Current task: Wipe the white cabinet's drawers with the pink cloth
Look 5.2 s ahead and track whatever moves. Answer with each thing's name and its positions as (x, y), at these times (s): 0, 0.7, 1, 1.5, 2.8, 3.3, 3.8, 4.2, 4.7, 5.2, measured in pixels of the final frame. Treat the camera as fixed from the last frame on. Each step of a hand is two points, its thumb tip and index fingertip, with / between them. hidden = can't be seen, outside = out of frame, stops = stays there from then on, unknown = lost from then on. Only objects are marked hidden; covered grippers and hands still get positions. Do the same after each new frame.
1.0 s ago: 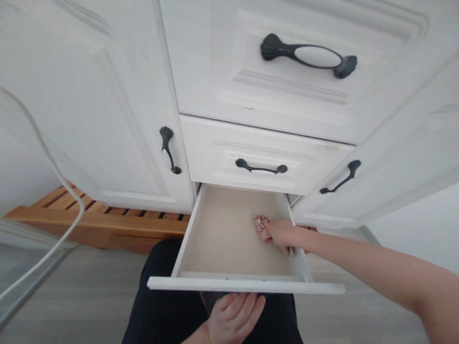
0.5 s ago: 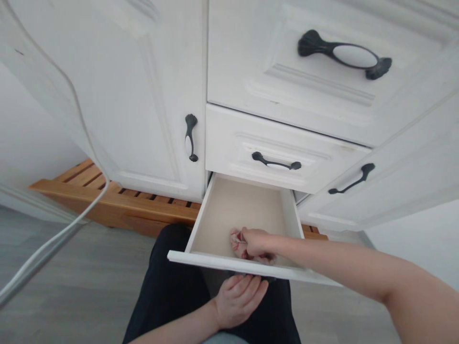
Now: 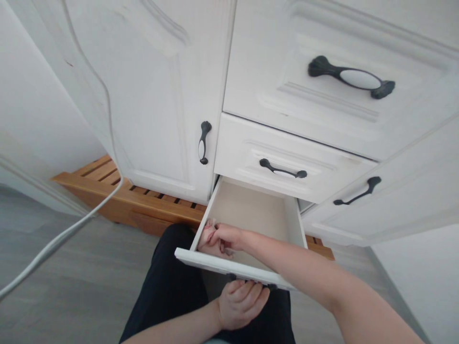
pink cloth with red print: (235, 257) (202, 273) (268, 286) (329, 298) (215, 182) (270, 198) (287, 223) (305, 206) (230, 185) (219, 205)
white drawer with black handle: (252, 253) (253, 258) (250, 253) (259, 227) (259, 204) stops
left hand: (261, 297)/(269, 293) (255, 296)/(266, 294) (253, 299)/(263, 294) (259, 257)/(269, 247) (216, 283)/(221, 276) (213, 280)/(219, 278) (214, 278)/(219, 277) (218, 279)/(221, 277) stops

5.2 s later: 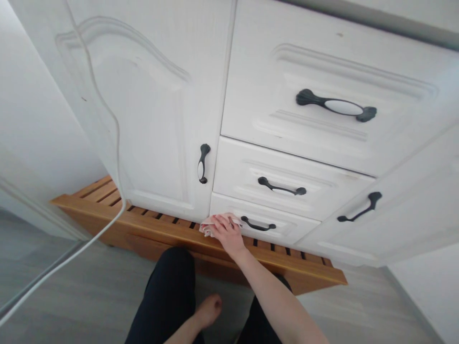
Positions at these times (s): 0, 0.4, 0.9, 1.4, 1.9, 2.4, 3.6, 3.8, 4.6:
pink cloth with red print: (217, 224) (220, 201) (225, 225) (279, 242) (296, 276) (289, 295) (263, 295) (263, 295) (259, 287)
left hand: (216, 307)/(221, 307) (218, 309)/(223, 308) (214, 311)/(219, 310) (212, 312)/(218, 313) (233, 297)/(235, 278) (288, 331)/(284, 289) (266, 275)/(263, 266) (273, 298)/(263, 261) (229, 262)/(225, 254)
right hand: (215, 232)/(208, 226) (218, 215)/(210, 206) (224, 233)/(217, 229) (281, 252)/(272, 246) (300, 281)/(299, 267) (301, 294)/(290, 283) (268, 320)/(279, 284) (277, 301)/(268, 286) (309, 269)/(299, 268)

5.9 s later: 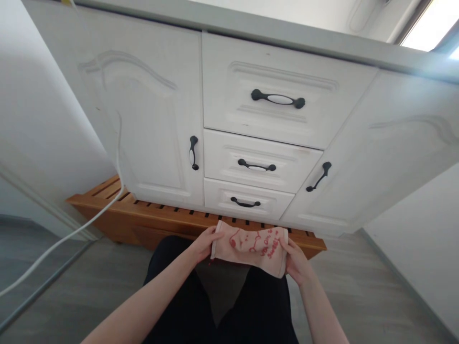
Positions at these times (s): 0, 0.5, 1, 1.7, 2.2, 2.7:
pink cloth with red print: (250, 247) (252, 246) (251, 249) (247, 243) (250, 252) (237, 260)
left hand: (226, 232)/(226, 231) (221, 223)/(221, 228) (220, 222)/(219, 235) (247, 242)/(245, 227) (241, 249)/(236, 239) (237, 242)/(240, 236)
right hand: (281, 239)/(278, 237) (292, 238)/(287, 239) (288, 236)/(282, 247) (252, 235)/(248, 232) (256, 242)/(253, 239) (238, 246)/(235, 239)

